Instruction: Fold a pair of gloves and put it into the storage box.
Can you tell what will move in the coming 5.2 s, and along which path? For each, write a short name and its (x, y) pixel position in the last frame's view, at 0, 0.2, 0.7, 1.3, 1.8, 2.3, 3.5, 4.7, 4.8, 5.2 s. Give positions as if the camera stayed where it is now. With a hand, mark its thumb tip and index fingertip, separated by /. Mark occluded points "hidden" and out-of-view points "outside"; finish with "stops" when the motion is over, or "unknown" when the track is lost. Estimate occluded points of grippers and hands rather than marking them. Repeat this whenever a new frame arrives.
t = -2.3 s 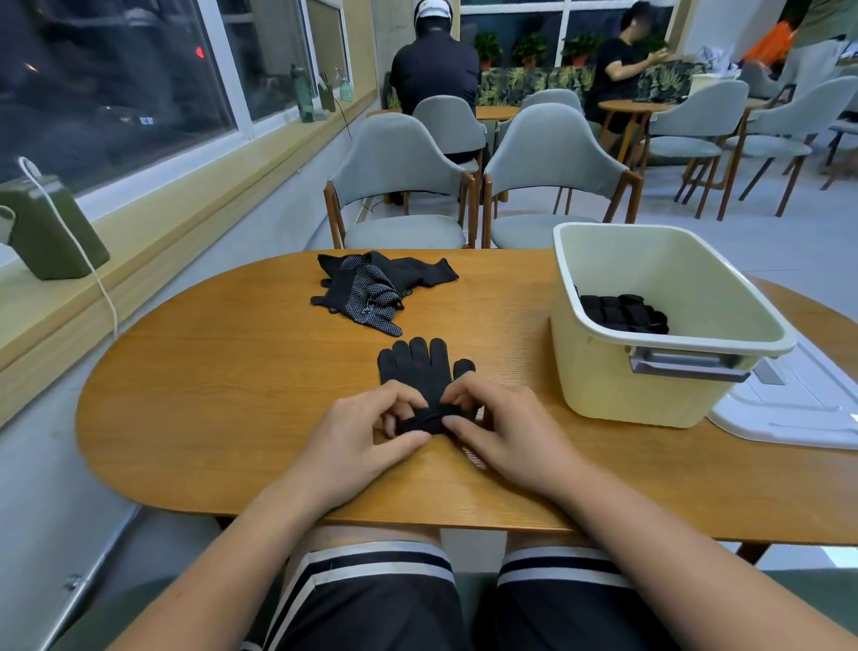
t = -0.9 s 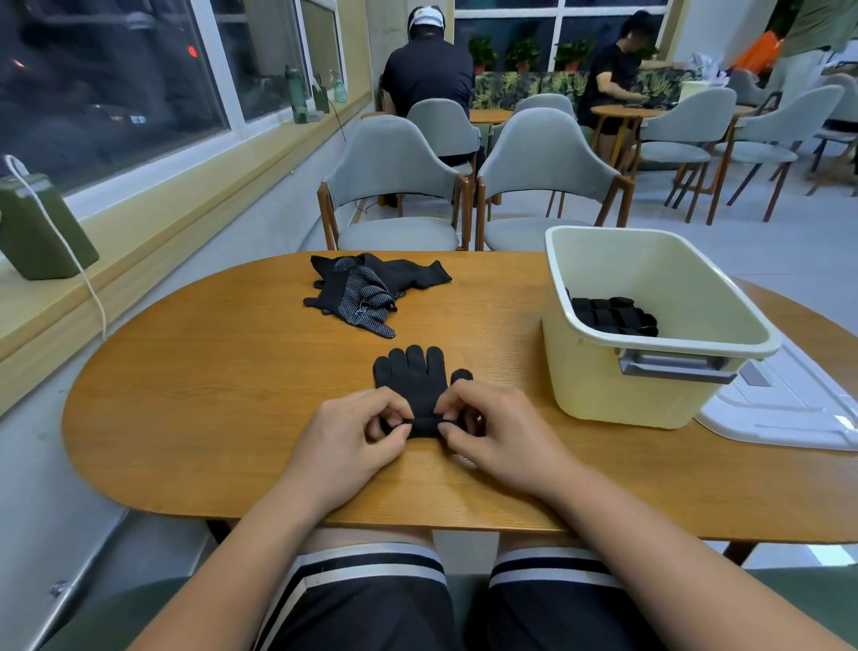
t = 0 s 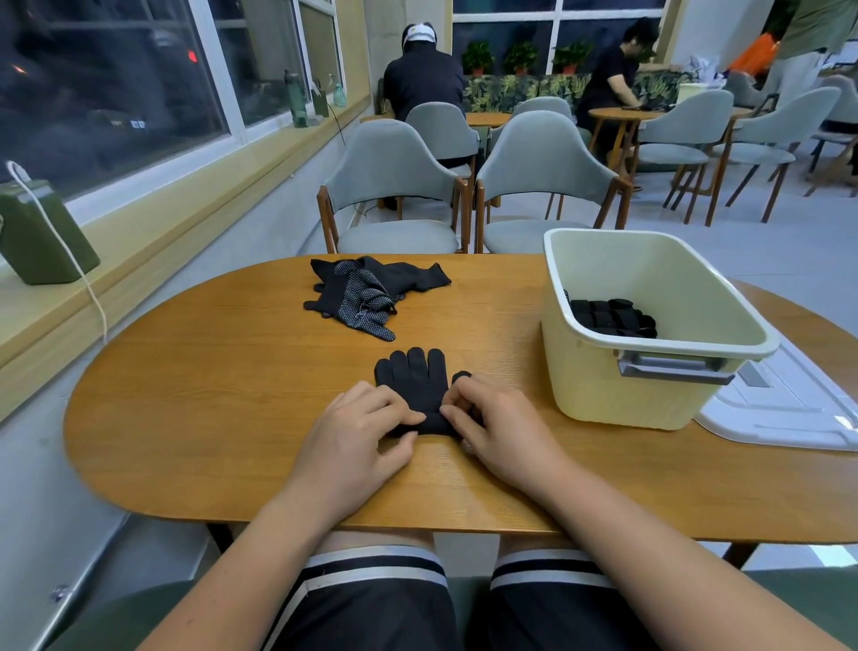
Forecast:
pair of black gloves: (420, 396) (418, 395) (418, 401) (421, 400) (425, 398) (426, 394) (426, 401) (430, 382) (431, 379) (425, 371)
left hand: (414, 434)/(419, 419) (416, 434)/(418, 413) (415, 431)/(420, 414) (409, 405)/(408, 418) (406, 418)/(416, 419) (414, 426)/(435, 409) (405, 402)/(418, 397) (407, 371)/(417, 365) (408, 366)/(418, 362) (409, 355)/(413, 354)
right hand: (446, 408)/(450, 412) (448, 408)/(450, 407) (436, 426)/(441, 414) (442, 403)/(455, 412) (444, 397)/(457, 404) (448, 393)/(460, 402) (441, 405)/(441, 399) (457, 386)/(451, 372) (453, 384)/(452, 371) (448, 362)/(444, 352)

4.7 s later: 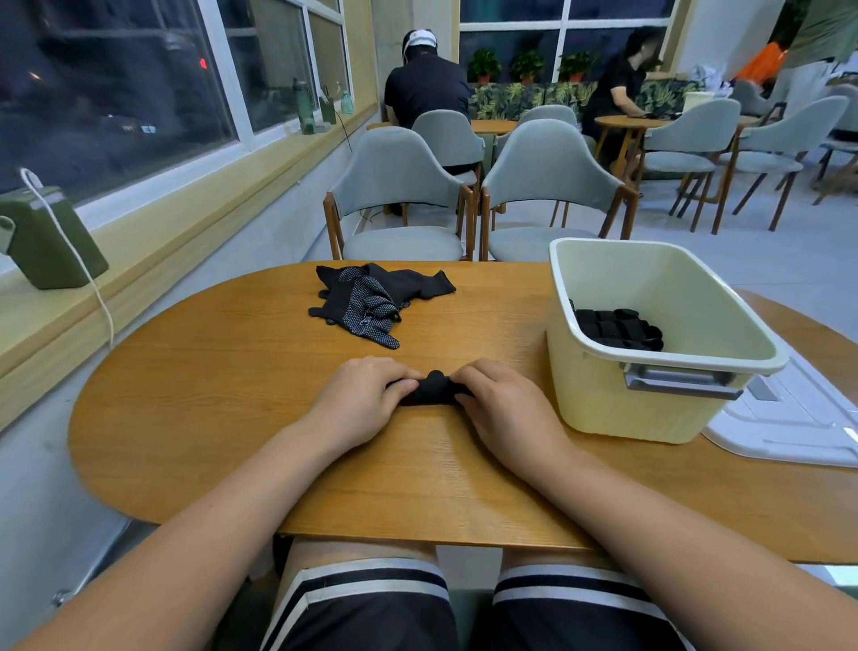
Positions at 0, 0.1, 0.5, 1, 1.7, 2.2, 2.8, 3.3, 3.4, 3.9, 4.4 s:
pair of black gloves: (434, 391) (435, 388) (429, 380) (430, 374) (422, 371) (460, 288) (633, 261) (644, 324) (643, 326) (643, 348) (646, 354)
left hand: (411, 379)/(421, 373) (412, 375)/(422, 370) (413, 364)/(417, 362) (412, 382)/(418, 355) (416, 372)/(423, 346) (449, 287)/(464, 258) (616, 267)/(626, 242) (623, 339)/(629, 310) (621, 345)/(626, 312) (615, 370)/(617, 346) (617, 365)/(600, 359)
right hand: (461, 395)/(456, 381) (457, 394)/(456, 380) (452, 371)/(449, 361) (451, 375)/(448, 359) (431, 371)/(435, 356) (472, 281)/(473, 268) (638, 265)/(631, 251) (653, 335)/(643, 324) (661, 337)/(656, 328) (681, 338)/(686, 333) (668, 309)/(668, 323)

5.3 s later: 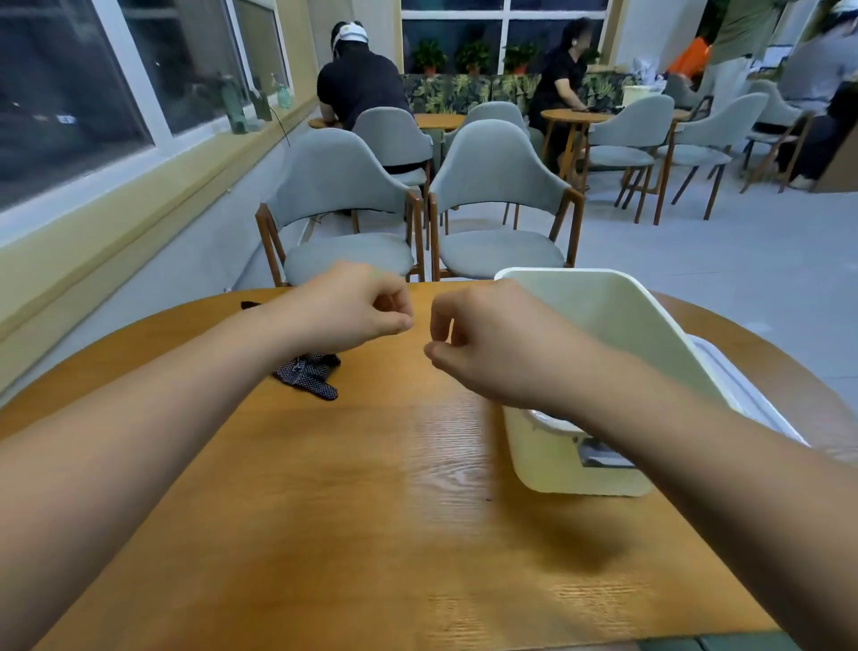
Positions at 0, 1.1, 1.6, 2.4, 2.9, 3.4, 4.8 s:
black glove with white grip dots: (307, 372) (293, 353) (299, 354) (331, 356) (366, 394) (359, 417) (335, 436)
black glove with white grip dots: hidden hidden hidden (273, 335) (273, 335) (273, 335) (287, 347)
left hand: (414, 319)/(411, 322) (264, 333)/(258, 331) (269, 343)/(266, 344) (332, 371)/(316, 364) (359, 451)/(370, 444) (349, 477)/(329, 480) (271, 349)/(260, 350)
right hand: (429, 337)/(436, 336) (348, 409)/(352, 406) (356, 413)/(355, 412) (394, 347)/(329, 377) (417, 333)/(367, 358) (408, 319)/(403, 326) (396, 354)/(379, 362)

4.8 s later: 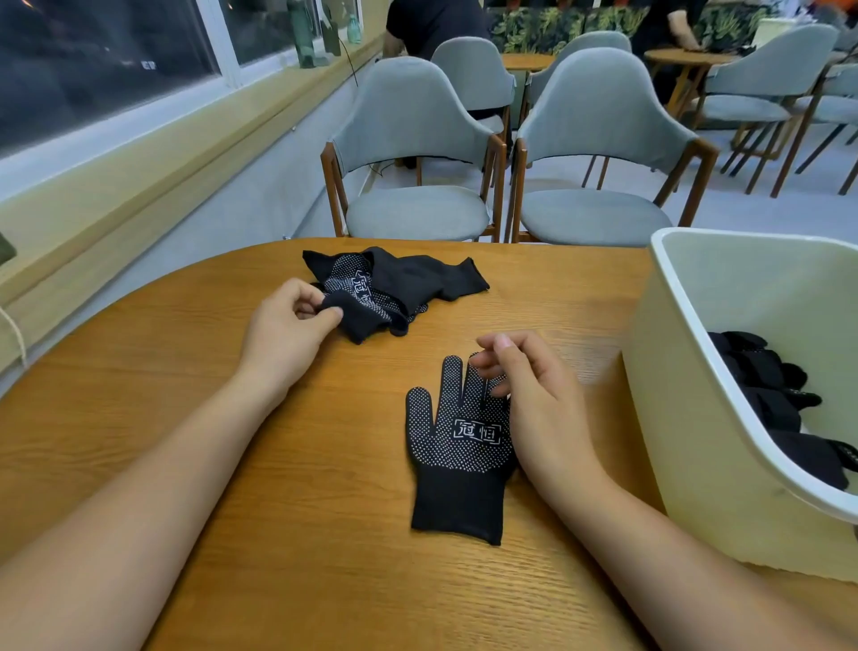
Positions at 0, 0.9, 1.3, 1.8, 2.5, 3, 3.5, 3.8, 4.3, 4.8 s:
black glove with white grip dots: (460, 446) (460, 446) (460, 446) (460, 446) (460, 446) (460, 446) (473, 535) (488, 509) (480, 466) (491, 439)
black glove with white grip dots: (359, 311) (343, 302) (396, 345) (463, 372) (480, 393) (482, 422) (481, 432) (488, 425) (479, 431) (477, 426)
left hand: (338, 311)/(325, 311) (317, 269)/(320, 259) (397, 314)/(400, 287) (456, 418)/(470, 400) (450, 469)/(465, 463) (461, 502)/(477, 494) (456, 536)/(492, 506) (469, 520)/(504, 492) (452, 426)/(467, 427) (427, 388)/(420, 385)
right hand: (503, 337)/(480, 345) (511, 332)/(467, 367) (474, 329)/(394, 426) (530, 309)/(421, 344) (549, 303)/(469, 330) (533, 304)/(492, 319) (531, 306)/(501, 304) (551, 309)/(515, 290) (505, 433)/(499, 409) (477, 504)/(479, 493)

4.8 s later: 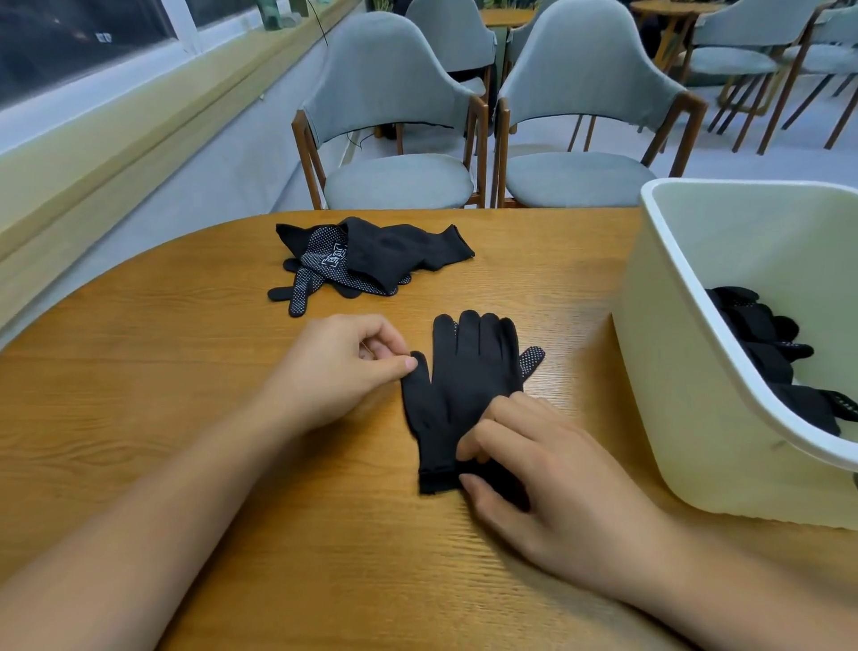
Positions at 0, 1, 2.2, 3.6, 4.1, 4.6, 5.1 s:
black glove with white grip dots: (480, 409) (458, 435) (440, 444) stops
black glove with white grip dots: (465, 397) (444, 422) (428, 431) stops
left hand: (413, 361)/(405, 359) (412, 334)/(409, 331) (415, 340)/(411, 340) (422, 324)/(431, 312) (442, 337)/(435, 334) (451, 328)/(454, 319) (474, 344)/(469, 343)
right hand: (467, 476)/(469, 465) (465, 513)/(457, 519) (459, 527)/(442, 527) stops

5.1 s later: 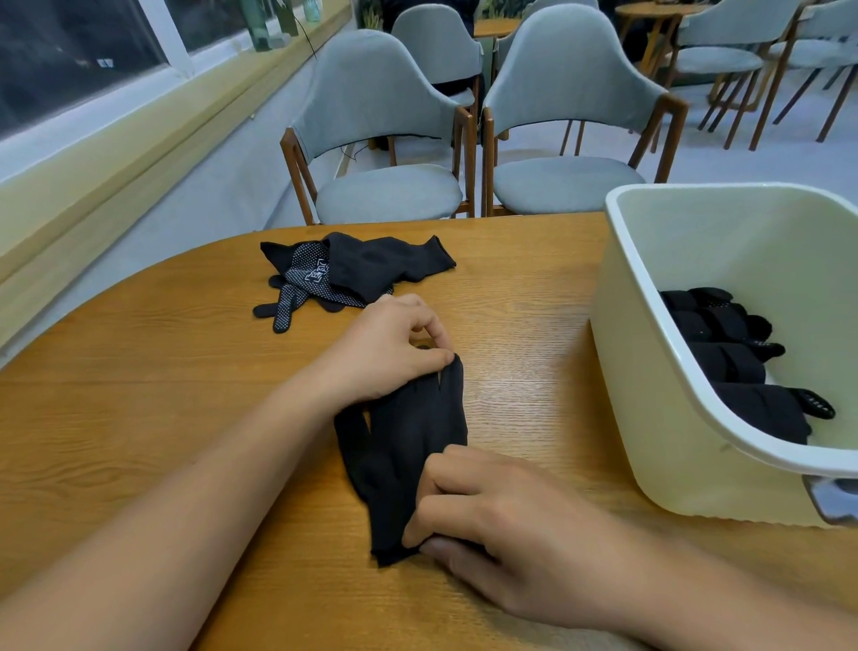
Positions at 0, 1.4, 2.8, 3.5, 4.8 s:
black glove with white grip dots: (412, 454) (415, 460) (422, 442) (423, 435) (423, 421)
black glove with white grip dots: (405, 440) (412, 443) (420, 428) (421, 423) (422, 411)
left hand: (452, 354)/(447, 353) (392, 392)/(397, 388) (402, 486)/(403, 486) (399, 498)/(404, 478) (398, 477)/(406, 451)
right hand: (428, 539)/(412, 534) (447, 503)/(436, 502) (443, 479)/(449, 486) (436, 497)/(428, 474) (442, 480)/(434, 449)

